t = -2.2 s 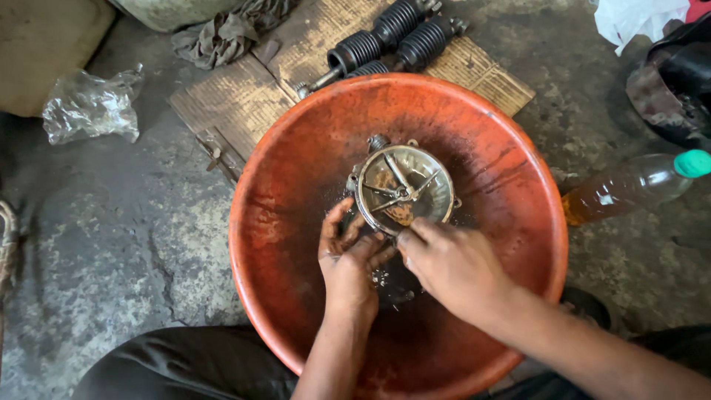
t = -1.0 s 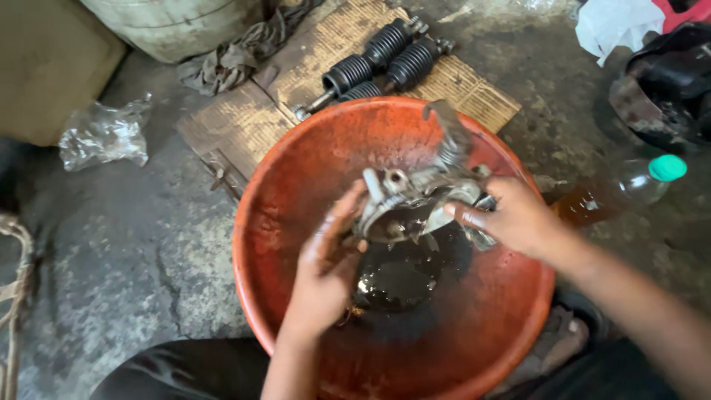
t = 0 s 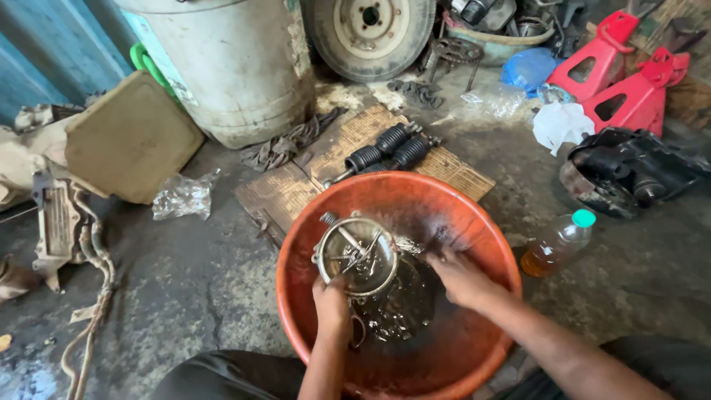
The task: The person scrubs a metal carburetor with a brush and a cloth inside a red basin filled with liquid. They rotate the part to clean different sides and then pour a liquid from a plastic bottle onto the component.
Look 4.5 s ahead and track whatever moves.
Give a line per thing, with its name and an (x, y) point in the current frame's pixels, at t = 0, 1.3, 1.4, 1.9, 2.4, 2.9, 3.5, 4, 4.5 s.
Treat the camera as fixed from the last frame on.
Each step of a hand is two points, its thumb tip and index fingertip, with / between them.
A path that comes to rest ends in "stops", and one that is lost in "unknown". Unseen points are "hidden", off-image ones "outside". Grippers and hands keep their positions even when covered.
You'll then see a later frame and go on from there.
round metal carburetor cover: (357, 257) (377, 244) (373, 242) (421, 290) (424, 279) (409, 278) (407, 267) (401, 264) (403, 239)
small cleaning brush: (435, 249) (398, 317) (402, 315) (419, 249) (426, 238) (420, 251) (417, 247) (405, 265) (419, 239)
left hand: (344, 269)/(348, 262) (359, 256)/(360, 237) (360, 256)/(359, 239) (399, 291)/(407, 278) (405, 289)/(409, 275) (387, 287)/(395, 266) (387, 283)/(393, 255) (385, 288)/(384, 258) (380, 273)/(362, 239)
right hand: (444, 275)/(418, 243) (400, 335)/(384, 320) (408, 326)/(393, 312) (409, 263)/(402, 243) (419, 253)/(411, 233) (443, 274)/(421, 256) (426, 265)/(404, 243) (407, 271)/(406, 260) (443, 248)/(426, 228)

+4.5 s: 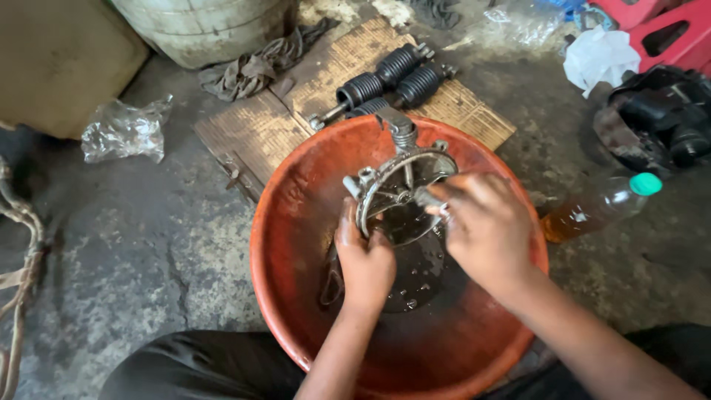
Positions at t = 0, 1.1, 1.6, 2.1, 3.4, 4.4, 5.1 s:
round metal carburetor cover: (407, 196) (401, 217) (460, 184) (366, 170) (356, 198) (410, 239) (411, 249)
small cleaning brush: (430, 199) (454, 252) (451, 237) (433, 227) (430, 231) hidden hidden
left hand: (377, 233)/(358, 194) (361, 241)/(369, 207) (378, 226)/(395, 188) (317, 231)/(304, 193) (310, 239)/(312, 211) (388, 247)/(369, 217) (364, 236)/(364, 230)
right hand: (457, 211)/(440, 186) (491, 254)/(450, 242) (458, 246)/(445, 230) (450, 236)/(439, 223) (446, 243)/(432, 222) (431, 205)/(428, 187) (431, 219)/(435, 191)

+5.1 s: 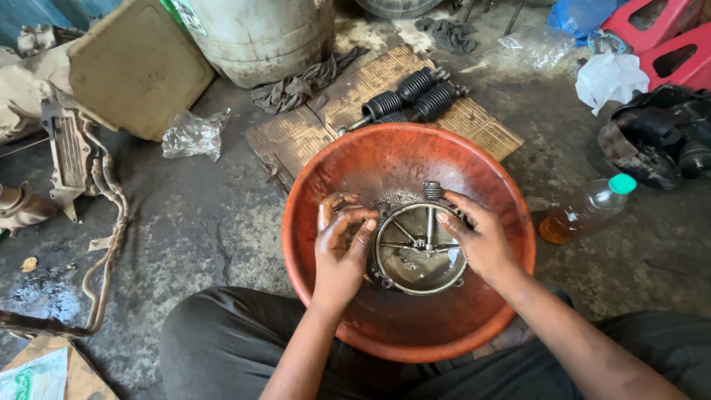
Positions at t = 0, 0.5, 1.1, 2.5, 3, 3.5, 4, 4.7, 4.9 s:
round metal carburetor cover: (421, 247) (421, 249) (402, 257) (401, 229) (408, 243) (414, 243) (426, 244) (420, 234) (414, 223)
plastic bottle with green cap: (584, 210) (584, 210) (584, 210) (508, 172) (525, 166) (569, 160) (575, 161) (592, 167) (589, 168)
left hand: (375, 225)/(375, 220) (371, 224)/(370, 219) (369, 232)/(378, 255) (387, 233)/(384, 221) (394, 247)/(393, 233) (399, 245)/(397, 228) (411, 247)/(409, 232) (382, 223)/(398, 225) (379, 224)/(393, 220)
right hand: (440, 219)/(445, 195) (440, 221)/(445, 197) (552, 216)/(545, 212) (515, 162)/(530, 131) (499, 185)/(586, 144) (542, 176)/(653, 148) (551, 174)/(662, 152) (550, 197)/(676, 171) (547, 203)/(669, 179)

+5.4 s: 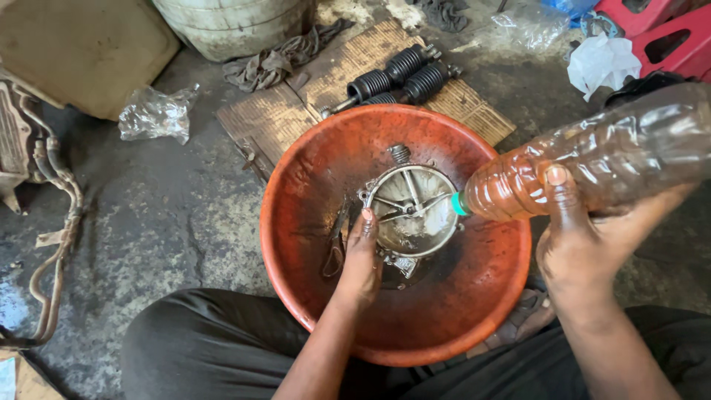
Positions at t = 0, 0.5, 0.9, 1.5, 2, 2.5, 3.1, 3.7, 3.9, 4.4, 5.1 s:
round metal carburetor cover: (412, 210) (413, 216) (432, 253) (432, 255) (433, 258) (435, 259) (429, 246) (419, 230) (423, 227) (424, 236) (423, 239)
plastic bottle with green cap: (589, 158) (585, 164) (586, 168) (585, 170) (584, 169) (586, 169) (580, 172) (587, 171) (589, 169) (589, 173) (579, 183)
left hand: (369, 215)/(385, 203) (360, 211)/(391, 207) (393, 225)/(412, 235) (394, 229)/(406, 247) (397, 231)/(408, 249) (397, 232)/(408, 246) (389, 221)/(400, 237) (395, 234)/(383, 214) (406, 245)/(390, 222) (404, 234)/(391, 224) (374, 212)/(392, 237)
right hand: (556, 187)/(676, 160) (560, 186)/(685, 162) (557, 195)/(685, 168) (556, 200)/(675, 175) (556, 200)/(673, 174) (555, 196)/(678, 170) (536, 192)/(651, 148) (547, 195)/(669, 160) (552, 191)/(680, 157) (554, 199)/(680, 174) (546, 208)/(666, 179)

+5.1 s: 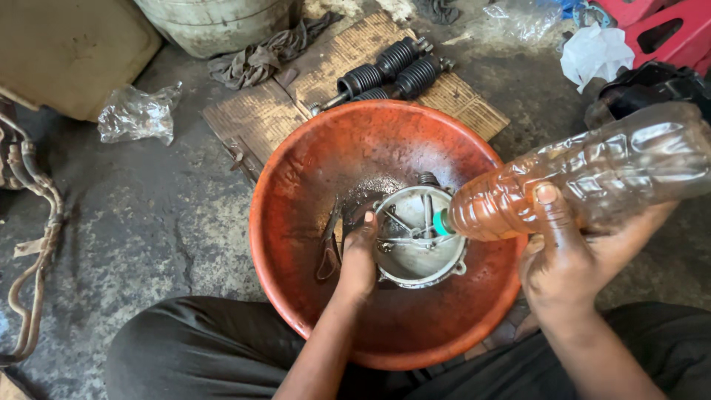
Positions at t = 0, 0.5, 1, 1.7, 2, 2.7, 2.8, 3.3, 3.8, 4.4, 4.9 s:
round metal carburetor cover: (419, 237) (425, 241) (407, 241) (412, 248) (425, 261) (413, 272) (412, 271) (411, 273) (411, 256) (410, 204) (439, 228)
left hand: (368, 211)/(387, 235) (383, 220)/(394, 233) (373, 215)/(372, 212) (377, 221)/(377, 234) (381, 226)/(392, 245) (385, 230)/(384, 258) (387, 230)/(381, 259) (391, 230)/(382, 252) (383, 219)/(381, 236) (396, 238)/(386, 200) (410, 248)/(416, 226)
right hand: (544, 204)/(665, 171) (579, 194)/(677, 176) (575, 206)/(672, 188) (560, 209)/(682, 187) (555, 204)/(675, 182) (541, 215)/(665, 188) (539, 218)/(659, 192) (539, 219)/(660, 194) (540, 213)/(659, 178) (561, 198)/(663, 167) (574, 186)/(657, 170)

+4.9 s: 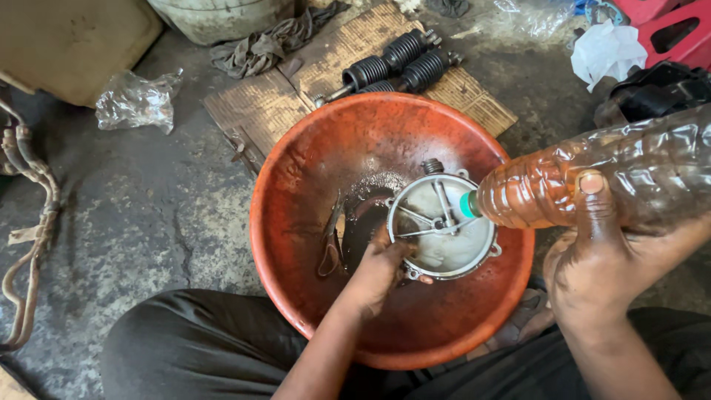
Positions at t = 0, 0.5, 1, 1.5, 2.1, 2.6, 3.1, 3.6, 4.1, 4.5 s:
round metal carburetor cover: (442, 226) (449, 238) (453, 242) (445, 223) (421, 214) (442, 252) (444, 263) (437, 252) (428, 238) (410, 211)
plastic bottle with green cap: (594, 176) (593, 172) (593, 172) (588, 182) (577, 181) (582, 181) (581, 179) (582, 184) (587, 183) (571, 171)
left hand: (412, 245)/(418, 223) (411, 250)/(423, 232) (416, 251)/(430, 237) (428, 248)/(416, 221) (409, 242)/(406, 228) (411, 252)/(417, 239) (399, 220)/(409, 237) (416, 244)/(416, 232) (401, 239)/(405, 226) (379, 229)/(389, 198)
right hand: (585, 187)/(671, 173) (576, 197)/(678, 175) (574, 197)/(674, 172) (565, 198)/(672, 175) (571, 193)/(643, 172) (567, 196)/(658, 172) (565, 199)/(657, 180) (563, 206)/(656, 178) (575, 204)/(651, 179) (583, 170)/(595, 148)

